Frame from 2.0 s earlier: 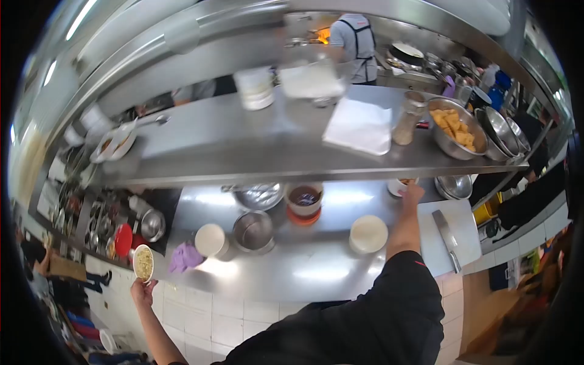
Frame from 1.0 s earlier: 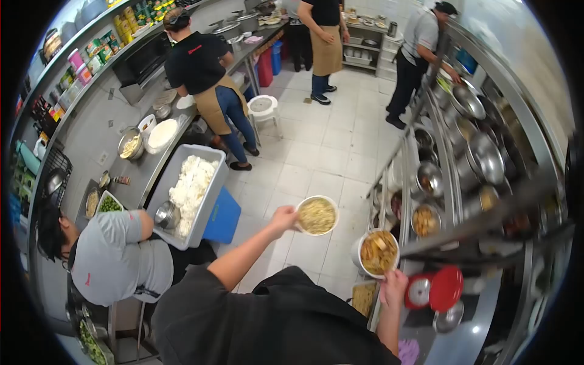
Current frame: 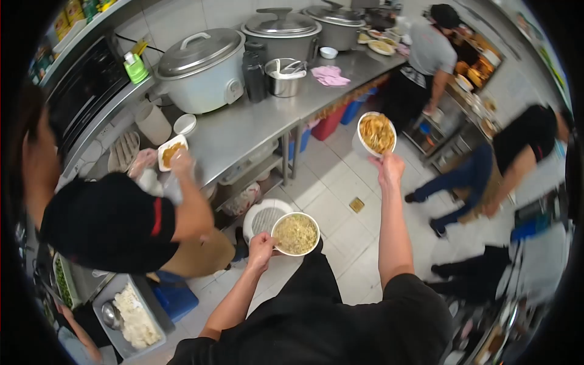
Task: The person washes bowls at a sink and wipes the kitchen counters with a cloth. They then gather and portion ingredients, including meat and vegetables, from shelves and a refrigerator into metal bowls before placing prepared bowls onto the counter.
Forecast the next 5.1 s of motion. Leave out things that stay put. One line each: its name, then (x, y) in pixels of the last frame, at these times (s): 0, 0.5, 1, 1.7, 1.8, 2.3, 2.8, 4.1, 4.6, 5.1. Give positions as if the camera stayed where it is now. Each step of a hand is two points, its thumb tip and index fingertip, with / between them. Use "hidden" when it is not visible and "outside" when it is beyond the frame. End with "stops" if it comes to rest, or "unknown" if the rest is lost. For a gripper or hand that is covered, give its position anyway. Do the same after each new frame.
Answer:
paper bowl of pale noodles: (296, 234) (321, 81) hidden hidden hidden hidden hidden hidden hidden hidden
paper bowl of orange-brown food: (376, 134) (351, 63) hidden hidden hidden hidden hidden hidden hidden hidden
left hand: (275, 240)/(272, 243) (316, 88)/(315, 89) (291, 283)/(288, 284) outside outside unknown
right hand: (385, 149)/(381, 154) (357, 65)/(356, 70) (306, 242)/(312, 243) (212, 331)/(211, 327) outside/(186, 363) unknown

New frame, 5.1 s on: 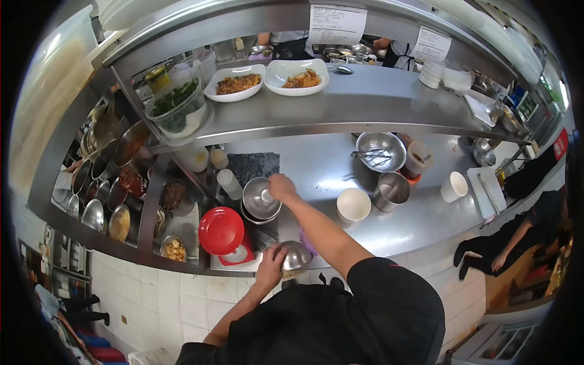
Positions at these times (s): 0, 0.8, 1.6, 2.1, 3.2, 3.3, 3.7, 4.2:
purple cloth: (308, 243) (329, 264) (292, 228) (301, 229) stops
small steel mixing bowl: (292, 255) (299, 262) (276, 287) (153, 306) (99, 276) (98, 273) (99, 278) (108, 287)
left hand: (280, 264)/(287, 247) (290, 270)/(286, 260) (262, 290)/(257, 276) (144, 303)/(148, 297) (96, 269)/(98, 262) (94, 266)/(97, 260) (95, 270)/(98, 264) (102, 281)/(105, 274)
right hand: (271, 187)/(274, 186) (332, 257)/(328, 247) (286, 252)/(286, 242) (73, 232)/(72, 225) (93, 186)/(96, 176) (96, 184)/(98, 171) (120, 195)/(122, 183) (97, 203)/(104, 197)

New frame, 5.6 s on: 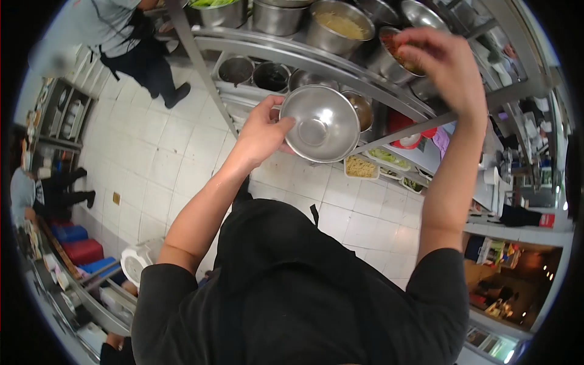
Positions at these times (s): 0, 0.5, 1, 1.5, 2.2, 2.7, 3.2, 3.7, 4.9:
small steel mixing bowl: (318, 124) (269, 127) (225, 106) (223, 103) (248, 72) (246, 73) (243, 74) (245, 72) (312, 139)
handful of chopped red and green chilies: (398, 49) (262, 133) (221, 108) (220, 106) hidden hidden hidden hidden hidden
left hand: (293, 119)/(293, 105) (255, 134)/(248, 127) (209, 109)/(205, 116) (208, 106)/(204, 115) (225, 64)/(230, 72) (225, 66)/(230, 72) (223, 64)/(229, 77) (225, 62)/(232, 74) (300, 147)/(297, 148)
right hand: (399, 55)/(394, 47) (271, 139)/(264, 135) (280, 49)/(287, 40) (265, 57)/(266, 60) (276, 70)/(280, 71) (289, 39)/(296, 40) (290, 36)/(292, 40) (294, 34)/(296, 37) (383, 212)/(377, 213)

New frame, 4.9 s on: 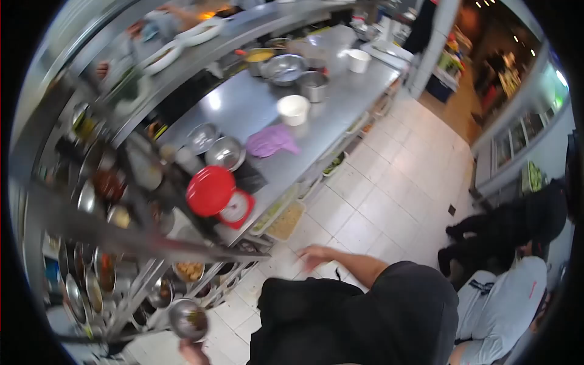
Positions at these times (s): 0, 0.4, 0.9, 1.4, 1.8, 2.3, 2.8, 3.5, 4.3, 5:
small steel mixing bowl: (188, 320) (332, 144) (474, 105) (480, 94) (493, 86) (496, 96) (490, 114) (505, 142) (492, 146) (492, 146)
glass refrigerator door: (522, 132) (522, 132) (522, 132) (522, 132) (527, 142) (474, 171) stops
handful of chopped red and green chilies: hidden (342, 135) (476, 104) (482, 94) (494, 87) (497, 95) (492, 115) (507, 140) (495, 146) (493, 146)
handful of dark chopped ingredients: (195, 320) (344, 142) (475, 106) (481, 95) (493, 86) (496, 95) (491, 113) (505, 139) (493, 144) (492, 144)
portion of pink meat: hidden hidden hidden hidden hidden hidden hidden (515, 143) (492, 144) (491, 143)
left hand: (186, 336)/(190, 335) (324, 137)/(325, 138) (469, 98)/(469, 98) (477, 89)/(477, 88) (491, 81)/(491, 80) (494, 91)/(493, 90) (491, 108)/(491, 109) (506, 137)/(505, 137) (494, 140)/(494, 141) (493, 140)/(493, 142)
right hand: (302, 272)/(301, 276) (430, 142)/(429, 136) (444, 216)/(442, 220) (508, 109)/(508, 110) (516, 113)/(517, 114) (498, 120)/(498, 124) (522, 167)/(522, 169) (516, 139)/(516, 140) (502, 174)/(503, 178) (504, 167)/(504, 171)

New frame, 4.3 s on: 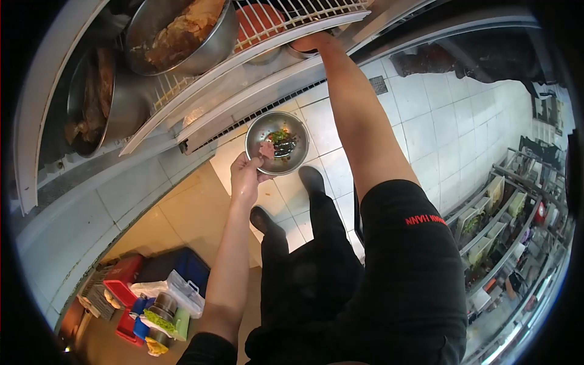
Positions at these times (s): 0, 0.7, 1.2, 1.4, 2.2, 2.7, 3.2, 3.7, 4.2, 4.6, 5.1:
small steel mixing bowl: (277, 143) (278, 145) (299, 198) (356, 270) (488, 293) (507, 278) (473, 315) (474, 314) (474, 314) (474, 314) hidden
small steel mixing bowl: (534, 232) (534, 232) (534, 232) (534, 232) (534, 232) (534, 232) (534, 232) (534, 232) (538, 234) (551, 227) (564, 181)
glass refrigerator door: (465, 155) (465, 155) (465, 155) (546, 91) hidden hidden hidden hidden hidden hidden hidden
empty white paper bowl: (520, 251) (520, 251) (520, 251) (520, 251) (520, 251) (525, 251) (501, 280) (471, 308) (471, 308) (471, 308) hidden
handful of chopped red and green chilies: (278, 137) (280, 140) (306, 194) (362, 270) (490, 300) (508, 281) hidden hidden hidden hidden hidden
handful of dark chopped ingredients: (284, 150) (285, 152) (302, 204) (354, 277) (489, 300) (511, 276) hidden hidden hidden hidden hidden
portion of pink meat: (266, 150) (268, 153) (288, 203) (348, 272) (491, 289) (508, 276) (498, 294) (486, 312) hidden hidden hidden
yellow pineapple chunks: hidden hidden hidden hidden hidden hidden hidden hidden (538, 248) (551, 226) (563, 181)
left hand: (259, 159)/(261, 155) (263, 161)/(266, 156) (278, 211)/(280, 196) (340, 282)/(346, 271) (506, 286)/(501, 284) (530, 249)/(530, 247) (477, 308)/(474, 309) (523, 270)/(522, 270) (538, 237)/(537, 237) (552, 224)/(551, 223) (564, 180)/(563, 180)
right hand: (289, 39)/(285, 27) (277, 47)/(283, 37) (414, 245)/(426, 241) (493, 282)/(509, 261) (489, 306)/(486, 304) (505, 286)/(504, 284) (472, 320)/(471, 318) (486, 318)/(485, 315) (538, 249)/(537, 248) (554, 230)/(552, 233) unknown

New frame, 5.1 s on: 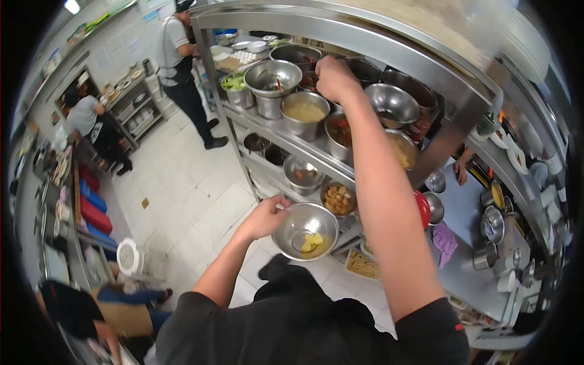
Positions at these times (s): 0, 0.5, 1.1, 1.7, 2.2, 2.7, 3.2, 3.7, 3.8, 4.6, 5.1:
small steel mixing bowl: (305, 231) (241, 149) (269, 149) (261, 152) (262, 151) (258, 149) (259, 150) (263, 149) (264, 148) (256, 147) (259, 145)
yellow pineapple chunks: (312, 243) (241, 155) (267, 153) (259, 152) (260, 151) (256, 149) (257, 150) (261, 149) (262, 147) (254, 147) (255, 144)
green and red bell pepper pieces: hidden (318, 75) (258, 144) (253, 143) (254, 142) (250, 140) (251, 140) (254, 140) (255, 138) (249, 136) (252, 133)
orange-red bell pepper piece: hidden hidden (295, 114) (298, 110) (294, 112) (291, 112) (287, 107) (271, 99) (253, 141) (240, 141) (240, 138)
red onion pieces: hidden hidden hidden hidden hidden hidden hidden hidden hidden (342, 94) (254, 138)
left hand: (289, 214)/(290, 209) (233, 124)/(238, 124) (264, 122)/(269, 122) (260, 125)/(264, 124) (260, 124)/(264, 123) (257, 122)/(261, 122) (258, 123)/(262, 122) (261, 122)/(265, 122) (261, 121)/(265, 121) (253, 120)/(258, 120) (259, 117)/(263, 117)
right hand: (324, 81)/(320, 75) (319, 70)/(321, 67) (304, 64)/(307, 65) (308, 113)/(306, 109) (299, 121)/(302, 116) (296, 117)/(297, 111) (288, 116)/(291, 113) (281, 104)/(283, 96) (267, 118)/(270, 112) (346, 97)/(343, 95) (295, 77)/(292, 79)

